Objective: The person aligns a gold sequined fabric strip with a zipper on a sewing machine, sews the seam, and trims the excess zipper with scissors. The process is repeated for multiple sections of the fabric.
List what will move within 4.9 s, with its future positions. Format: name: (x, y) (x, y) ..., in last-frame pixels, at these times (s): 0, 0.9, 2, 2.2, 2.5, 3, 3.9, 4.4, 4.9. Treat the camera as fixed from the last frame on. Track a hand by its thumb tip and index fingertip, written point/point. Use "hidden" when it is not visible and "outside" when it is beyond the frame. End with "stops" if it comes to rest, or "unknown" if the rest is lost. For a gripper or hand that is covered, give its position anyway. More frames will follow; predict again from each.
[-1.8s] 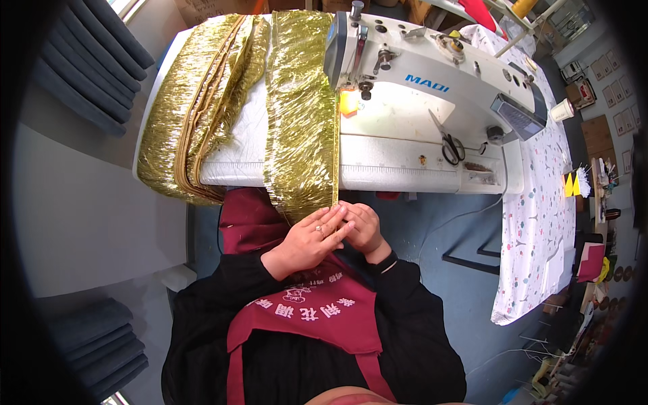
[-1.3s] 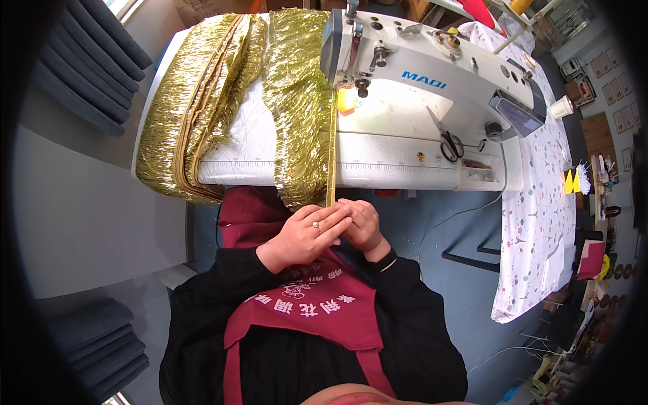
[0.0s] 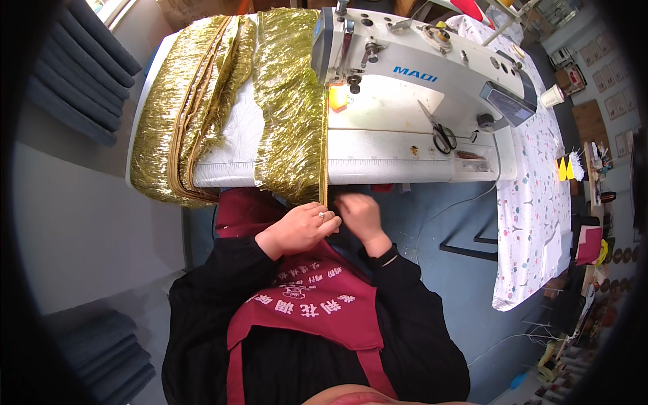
gold tinsel fringe strip: (292, 122) (294, 123) (302, 120) (302, 120) (303, 120) (298, 110) (289, 117) stops
narrow gold ribbon trim: (324, 167) (330, 162) (330, 164) (331, 164) (331, 163) (332, 146) (330, 155) (327, 136) (328, 156)
left hand: (332, 233)/(336, 222) (337, 241)/(353, 220) (340, 243)/(351, 218) (341, 243)/(351, 219) (341, 243)/(352, 218) (314, 178)/(335, 161) (280, 39)/(289, 39) (325, 183)/(341, 159) (334, 239)/(341, 209)
right hand: (337, 202)/(340, 201) (338, 214)/(335, 206) (338, 216)/(336, 205) (339, 216)/(336, 205) (339, 214)/(338, 204) (338, 217)/(337, 210) (328, 219)/(323, 211) (329, 216)/(327, 211) (336, 222)/(334, 215)

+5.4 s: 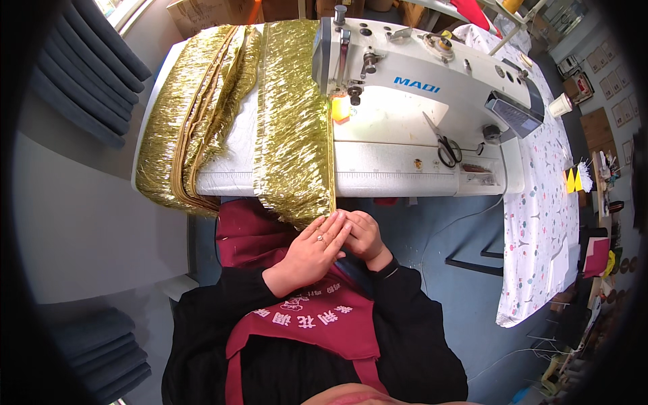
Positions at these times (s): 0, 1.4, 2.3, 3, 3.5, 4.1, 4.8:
gold tinsel fringe strip: (294, 127) (304, 125) (307, 125) (308, 124) (303, 115) (302, 126) (289, 122)
narrow gold ribbon trim: (332, 170) (332, 172) (332, 172) (333, 171) (335, 171) (337, 171) (331, 149)
left hand: (340, 253)/(348, 223) (343, 258)/(348, 226) (343, 258)/(350, 226) (344, 261)/(352, 229) (308, 188)/(336, 172) (302, 33)/(322, 35) (328, 196)/(342, 176)

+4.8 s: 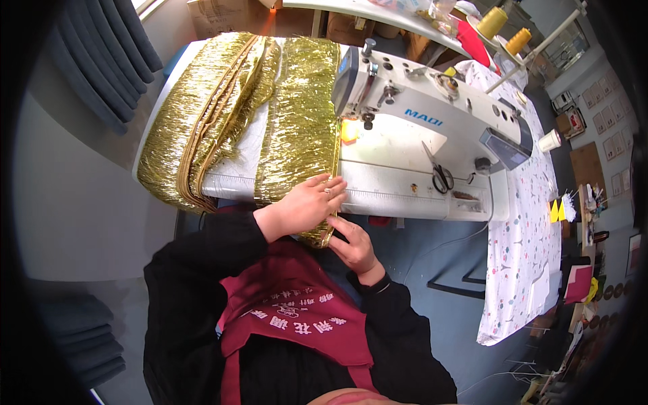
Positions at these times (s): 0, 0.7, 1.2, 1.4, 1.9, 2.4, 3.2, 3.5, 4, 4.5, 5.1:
gold tinsel fringe strip: (302, 137) (304, 141) (305, 137) (306, 136) (309, 133) (308, 132) (309, 135) (309, 134) (311, 129) stops
narrow gold ribbon trim: (337, 167) (337, 186) (336, 180) (336, 177) (337, 167) stops
left hand: (330, 210)/(344, 193) (332, 260)/(346, 241) (334, 252)/(346, 230) (334, 245)/(346, 222) (336, 228)/(348, 204) (335, 229)/(348, 205) (335, 229)/(348, 209) (336, 230)/(350, 209) (336, 225)/(344, 198) (335, 219)/(339, 191) (335, 219)/(337, 192)
right hand: (330, 241)/(328, 235) (339, 245)/(337, 238) (338, 231)/(337, 224) (338, 225)/(337, 218) (338, 206)/(338, 199) (337, 212)/(337, 205) (335, 225)/(335, 215) (335, 224)/(336, 216) (335, 223)/(333, 213) stops

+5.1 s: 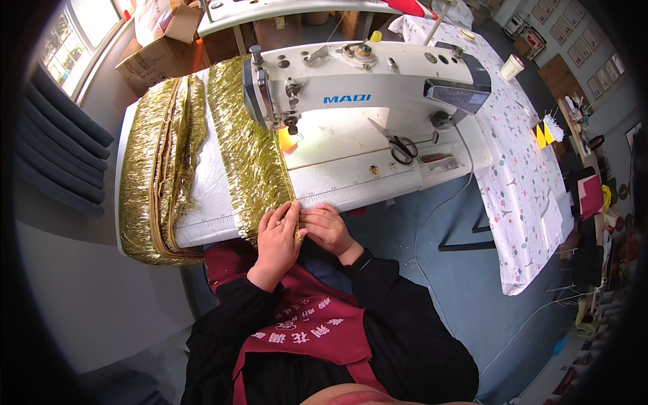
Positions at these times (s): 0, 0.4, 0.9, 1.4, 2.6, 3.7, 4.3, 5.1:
gold tinsel fringe strip: (250, 150) (249, 150) (248, 151) (249, 151) (244, 138) (244, 148) (250, 155) (250, 155)
narrow gold ribbon trim: (288, 179) (288, 179) (288, 179) (288, 177) (294, 199) (291, 185) stops
left hand: (305, 229)/(297, 202) (305, 230)/(297, 202) (306, 230)/(297, 202) (302, 226)/(298, 200) (288, 187)/(288, 163) (290, 236)/(286, 205) (317, 252)/(310, 222) (312, 240)/(306, 211)
right hand: (302, 231)/(298, 222) (302, 231)/(298, 222) (302, 230)/(298, 222) (301, 226)/(301, 220) (292, 190)/(290, 183) (308, 221)/(300, 212) (310, 230)/(306, 224) (306, 216)/(303, 210)

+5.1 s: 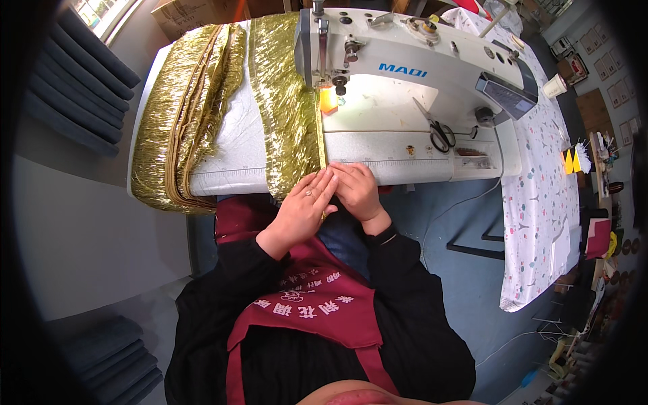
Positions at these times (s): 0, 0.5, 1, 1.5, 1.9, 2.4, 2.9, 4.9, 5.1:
gold tinsel fringe strip: (287, 109) (282, 103) (278, 100) (281, 98) (281, 98) (280, 95) (276, 82) stops
narrow gold ribbon trim: (321, 145) (318, 126) (319, 126) (319, 131) (320, 131) (320, 130) (318, 168) (316, 176) (314, 175)
left hand: (334, 209)/(335, 177) (328, 173)/(330, 143) (318, 169)/(321, 139) (328, 178)/(325, 149) (327, 178)/(325, 150) (330, 178)/(327, 146) (326, 144)/(321, 114) (321, 157)/(323, 133) (315, 157)/(322, 136)
right hand: (333, 183)/(331, 177) (328, 150)/(325, 147) (328, 155)/(322, 146) (324, 176)/(326, 165) (322, 178)/(327, 170) (326, 174)/(327, 163) (324, 147)/(321, 132) (324, 154)/(324, 140) (324, 153)/(323, 139)

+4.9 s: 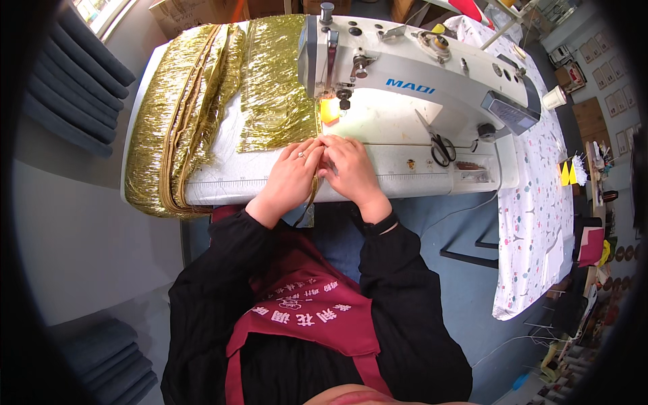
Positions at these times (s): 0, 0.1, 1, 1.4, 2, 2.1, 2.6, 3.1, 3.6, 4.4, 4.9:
gold tinsel fringe strip: (276, 89) (276, 88) (276, 86) (276, 82) (274, 76) (274, 75) (273, 70) (273, 63) (275, 48) (261, 54) (218, 70)
narrow gold ribbon trim: (315, 187) (313, 186) (318, 176) (320, 173) (321, 173) (321, 174) (321, 174) (321, 173) (326, 169) (304, 155) (297, 159)
left hand: (320, 169)/(323, 144) (314, 168)/(322, 147) (304, 155)/(313, 132) (305, 149)/(312, 127) (298, 136)/(311, 113) (298, 134)/(311, 111) (292, 127)/(310, 101) (293, 109)/(309, 96) (321, 85)/(328, 78) (267, 105)/(268, 104) (220, 125)/(223, 122)
right hand: (323, 166)/(324, 152) (323, 165)/(323, 150) (324, 167)/(321, 159) (324, 166)/(321, 158) (325, 166)/(321, 159) (325, 166)/(321, 159) (325, 166)/(322, 157) (326, 166)/(322, 156) (331, 165)/(325, 153) (325, 177)/(315, 170) (362, 195)/(361, 191)

